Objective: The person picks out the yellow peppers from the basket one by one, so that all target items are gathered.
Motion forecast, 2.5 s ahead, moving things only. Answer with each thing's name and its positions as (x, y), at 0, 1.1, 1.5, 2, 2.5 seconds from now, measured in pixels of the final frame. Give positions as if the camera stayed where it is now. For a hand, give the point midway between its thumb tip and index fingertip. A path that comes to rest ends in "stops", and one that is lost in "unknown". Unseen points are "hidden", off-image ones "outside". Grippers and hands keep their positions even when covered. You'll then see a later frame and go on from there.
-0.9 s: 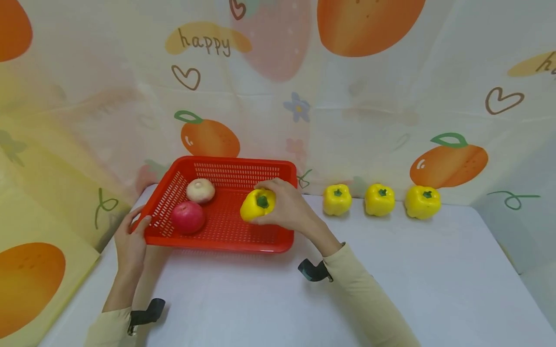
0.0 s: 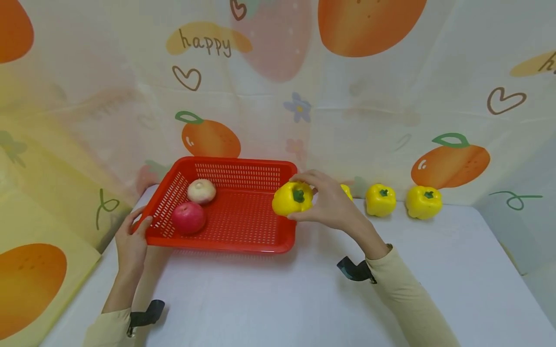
yellow bell pepper: (292, 199) (402, 170) (452, 174) (470, 189) hidden
right hand: (284, 199) (391, 172) (442, 175) (462, 191) unknown

